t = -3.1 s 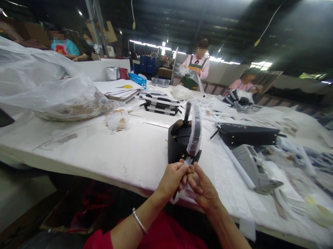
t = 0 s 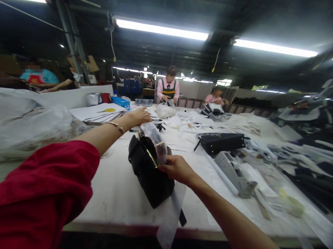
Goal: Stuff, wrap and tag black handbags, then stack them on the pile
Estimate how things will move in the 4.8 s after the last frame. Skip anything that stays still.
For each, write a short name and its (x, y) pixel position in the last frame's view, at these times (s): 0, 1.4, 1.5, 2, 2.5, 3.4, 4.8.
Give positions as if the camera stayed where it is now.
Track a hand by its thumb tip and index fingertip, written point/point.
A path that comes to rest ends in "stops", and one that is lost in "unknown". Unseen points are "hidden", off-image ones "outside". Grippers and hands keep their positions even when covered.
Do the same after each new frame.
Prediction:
black handbag with gold clasp: (151, 172) (151, 168) (151, 168) (151, 168) (151, 168) (154, 165) (147, 168)
translucent plastic strap sleeve: (171, 214) (164, 228) (149, 244) outside (141, 247) (143, 220) (142, 227)
left hand: (149, 117)/(149, 118) (161, 220)/(161, 204) (155, 214)/(157, 210) (156, 225)/(160, 233) (157, 239)/(160, 243) (145, 211)/(144, 217) (145, 224)/(144, 220)
right hand: (159, 169)/(159, 170) (168, 181)/(165, 177) (173, 187)/(165, 181) (153, 213)/(151, 193) (152, 215)/(156, 219) (158, 185)/(167, 188) (149, 197)/(155, 200)

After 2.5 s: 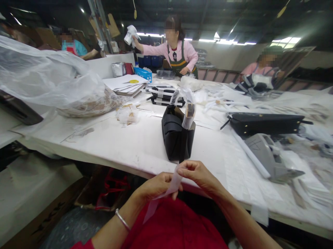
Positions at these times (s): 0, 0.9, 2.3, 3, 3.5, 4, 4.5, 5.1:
black handbag with gold clasp: (178, 135) (178, 134) (175, 134) (177, 128) (176, 122) (173, 123) stops
translucent plastic strap sleeve: (168, 190) (167, 173) (167, 177) (169, 168) (169, 163) (172, 164) (172, 166) (172, 167)
left hand: (180, 188)/(182, 191) (169, 167)/(168, 171) (170, 176)/(169, 173) (174, 138)/(175, 144) (175, 131)/(176, 135) (177, 136)/(175, 140) (176, 141)/(175, 145) (176, 144)/(175, 149)
right hand: (178, 171)/(179, 175) (180, 151)/(187, 155) (174, 158)/(178, 162) (195, 148)/(190, 152) (183, 136)/(180, 143) (178, 129)/(180, 136) (178, 139)/(179, 143) (180, 138)/(179, 141)

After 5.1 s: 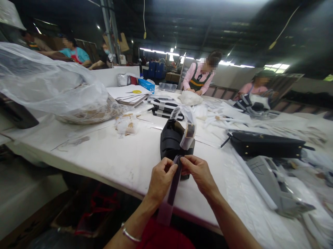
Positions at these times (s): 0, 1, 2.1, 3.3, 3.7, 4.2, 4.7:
translucent plastic strap sleeve: (171, 192) (182, 158) (177, 169) (176, 165) (178, 168) (172, 185) (174, 192)
left hand: (176, 164)/(175, 169) (178, 170)/(184, 161) (182, 160)/(180, 163) (182, 160)/(181, 166) (182, 163)/(181, 172) (180, 162)/(183, 171) (182, 164)/(185, 173)
right hand: (181, 158)/(180, 160) (181, 154)/(183, 158) (309, 190)/(304, 193) unknown

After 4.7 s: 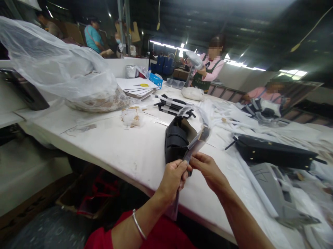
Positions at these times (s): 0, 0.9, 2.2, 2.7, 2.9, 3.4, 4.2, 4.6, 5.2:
black handbag with gold clasp: (180, 142) (181, 142) (182, 139) (182, 149) (175, 152) (173, 152) (165, 150) (165, 157) (176, 160)
translucent plastic strap sleeve: (178, 187) (187, 160) (183, 178) (185, 179) (156, 184) (157, 161) (137, 145) hidden hidden
left hand: (189, 161)/(190, 170) (187, 164)/(191, 161) (187, 150)/(191, 148) (196, 144)/(193, 147) (182, 144)/(180, 149) (168, 174)/(154, 149) (145, 146)/(137, 134) (141, 165)/(139, 138) (161, 142)/(157, 129)
right hand: (187, 157)/(187, 161) (183, 157)/(180, 158) (193, 161)/(191, 157) (193, 159)/(194, 158) (204, 155)/(204, 155) (196, 129)/(192, 130) (194, 138)/(189, 144) (191, 170)/(187, 147) (207, 155)/(211, 150)

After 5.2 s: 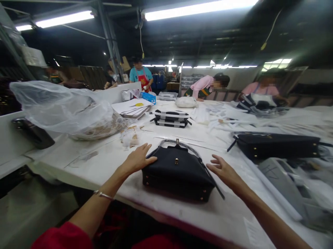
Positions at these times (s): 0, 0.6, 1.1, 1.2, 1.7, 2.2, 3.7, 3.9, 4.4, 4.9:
left hand: (157, 157)/(153, 145) (173, 170)/(171, 167) (183, 170)/(180, 168) (184, 171)/(180, 169) (174, 167)/(176, 172) (169, 168)/(173, 172) (169, 166)/(176, 168) (170, 163)/(175, 164) (180, 159)/(179, 161) (179, 160)/(179, 161)
right hand: (205, 162)/(210, 155) (175, 181)/(177, 171) (182, 174)/(184, 170) (182, 174)/(184, 171) (180, 166)/(176, 166) (180, 167)/(175, 169) (179, 143)/(178, 143) (181, 147)/(178, 148) (180, 157)/(179, 157) (179, 156)/(177, 157)

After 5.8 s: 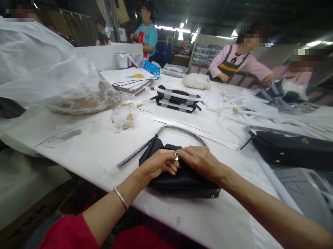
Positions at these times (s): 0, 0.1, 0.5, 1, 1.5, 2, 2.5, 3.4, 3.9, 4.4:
left hand: (179, 158)/(180, 160) (178, 158)/(179, 161) (179, 159)/(178, 163) (180, 162)/(183, 162) (184, 155)/(181, 152) (186, 156)/(180, 160) (187, 158)/(177, 161) (181, 155)/(175, 158) (147, 177)/(142, 172) unknown
right hand: (184, 156)/(181, 158) (183, 156)/(182, 158) (184, 155)/(185, 160) (183, 154)/(184, 158) (183, 155)/(182, 155) (180, 158)/(180, 156) (180, 161)/(179, 155) (181, 167)/(176, 162) stops

